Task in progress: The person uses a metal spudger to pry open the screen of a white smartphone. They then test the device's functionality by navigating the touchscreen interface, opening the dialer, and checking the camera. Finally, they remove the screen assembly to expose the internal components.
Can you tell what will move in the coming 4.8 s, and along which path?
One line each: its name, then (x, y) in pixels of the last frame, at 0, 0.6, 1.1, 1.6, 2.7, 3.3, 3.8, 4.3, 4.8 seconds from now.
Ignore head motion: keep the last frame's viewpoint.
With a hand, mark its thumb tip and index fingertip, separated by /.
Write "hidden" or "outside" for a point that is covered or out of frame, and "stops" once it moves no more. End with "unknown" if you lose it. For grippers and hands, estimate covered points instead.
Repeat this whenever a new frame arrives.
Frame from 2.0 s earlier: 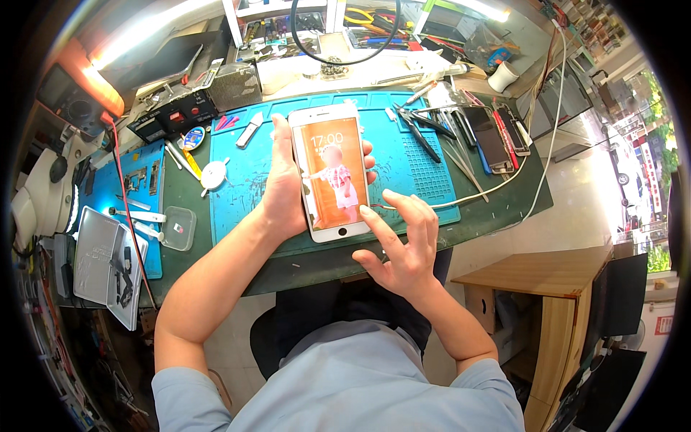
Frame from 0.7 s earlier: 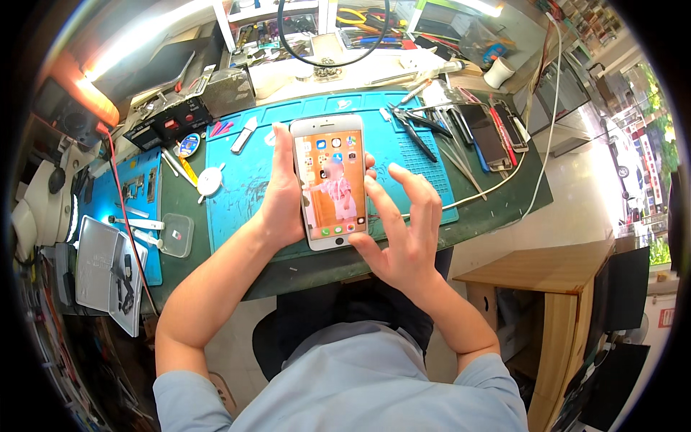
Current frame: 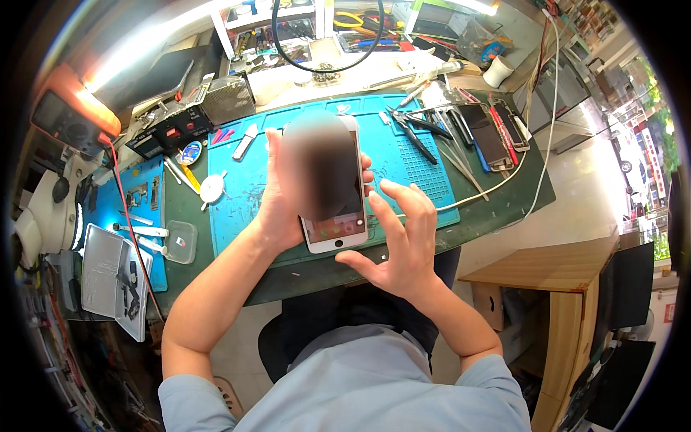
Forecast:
white smartphone: (329, 187) (328, 182) (330, 184) (328, 187) (332, 182) (332, 184) (332, 184) (324, 174) (317, 173)
left hand: (257, 129)/(353, 136) (226, 131)/(358, 147) (218, 139)/(361, 151) (217, 147)/(363, 143) (237, 141)/(366, 137) (236, 141)/(368, 139) (239, 147)/(368, 141) (242, 128)/(359, 131) (258, 127)/(347, 128)
right hand: (342, 252)/(370, 197) (350, 238)/(365, 201) (353, 237)/(368, 204) (357, 234)/(375, 205) unknown

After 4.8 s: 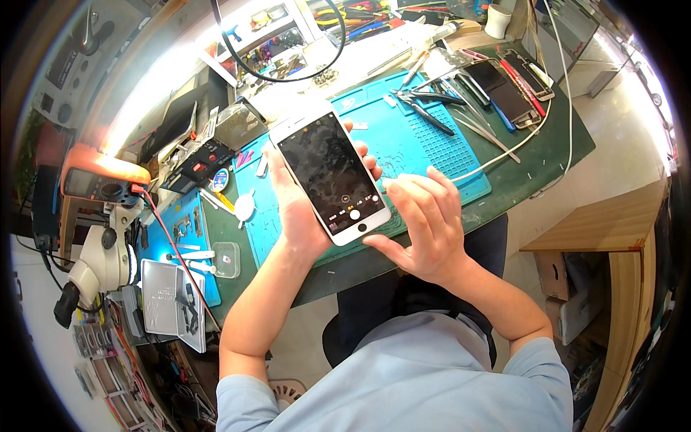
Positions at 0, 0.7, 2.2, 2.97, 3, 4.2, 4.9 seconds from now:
white smartphone: (329, 174) (322, 174) (332, 172) (332, 178) (332, 177) (339, 174) (344, 177)
left hand: (263, 146)/(347, 123) (249, 165)/(333, 125) (257, 163)/(339, 126) (263, 156)/(344, 127) (263, 156)/(346, 127) (273, 152)/(349, 132) (286, 154)/(359, 139)
right hand: (371, 237)/(386, 184) (349, 246)/(370, 171) (363, 241)/(377, 170) (383, 236)/(388, 176) (385, 235)/(389, 177) (411, 218)/(399, 174) (412, 217)/(408, 177)

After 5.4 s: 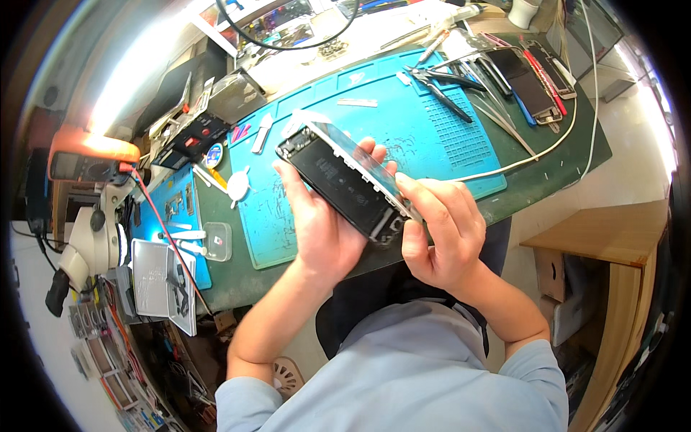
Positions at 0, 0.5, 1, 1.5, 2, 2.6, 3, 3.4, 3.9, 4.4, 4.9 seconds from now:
white smartphone: (343, 181) (346, 208) (349, 224) stops
left hand: (273, 167)/(346, 132) (292, 211)/(322, 171) (313, 248)/(327, 239) (314, 259)/(301, 213) (308, 260)/(304, 208) (307, 262)/(305, 208) (305, 258)/(304, 206) (306, 257)/(303, 202) (306, 256)/(302, 205) (300, 257)/(304, 207) (263, 225)/(258, 199)
right hand: (409, 214)/(402, 178) (419, 197)/(414, 186) (412, 193)/(402, 185) (416, 184)/(408, 172) (418, 180)/(410, 170) (427, 177)/(411, 164) (431, 174)/(413, 157) (431, 174)/(413, 157) (426, 174)/(409, 157) (424, 176)/(409, 164) (412, 199)/(402, 193)

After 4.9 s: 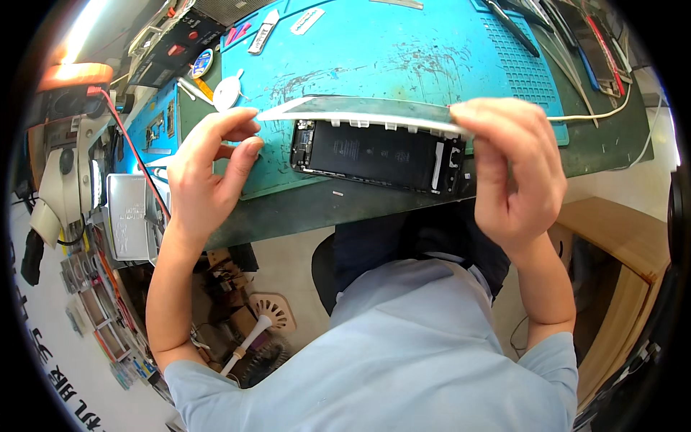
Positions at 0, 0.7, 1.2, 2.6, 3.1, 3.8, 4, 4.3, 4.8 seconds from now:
white smartphone: (376, 147) (375, 142) (366, 137) outside outside outside stops
left hand: (253, 142)/(249, 109) (314, 186)/(318, 79) (312, 186)/(315, 61) outside outside outside outside outside outside
right hand: (471, 121)/(463, 109) (457, 187)/(440, 179) (415, 193)/(409, 87) outside outside outside outside outside (410, 7)/outside

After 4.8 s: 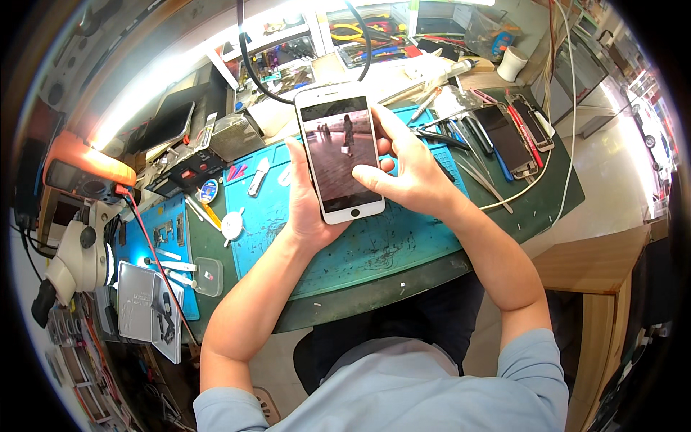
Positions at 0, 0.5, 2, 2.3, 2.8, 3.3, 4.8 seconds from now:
right hand: (359, 173)/(362, 102) (369, 176)/(360, 108) (355, 190)/(358, 109) (346, 193)/(358, 107) (346, 187)/(365, 109) (340, 190)/(364, 106) (369, 177)/(355, 113)

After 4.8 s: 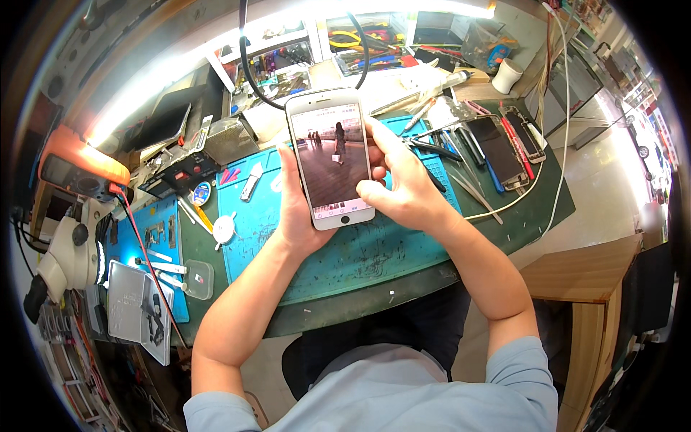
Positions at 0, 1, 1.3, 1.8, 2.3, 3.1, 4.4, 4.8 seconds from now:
white smartphone: (331, 160) (353, 166) (352, 166) (349, 165) (348, 166) (343, 169) (348, 179) (364, 183)
left hand: (268, 146)/(361, 137) (295, 144)/(363, 136) (293, 145)/(363, 140) (293, 146)/(366, 138) (292, 146)/(366, 138) (278, 155)/(355, 139) (306, 153)/(368, 142) (323, 164)/(388, 160)
right hand: (361, 186)/(351, 122) (326, 191)/(333, 130) (330, 186)/(338, 126) (371, 150)/(372, 102) (391, 140)/(387, 93) (390, 141)/(379, 109) (364, 228)/(387, 167) (371, 242)/(390, 164)

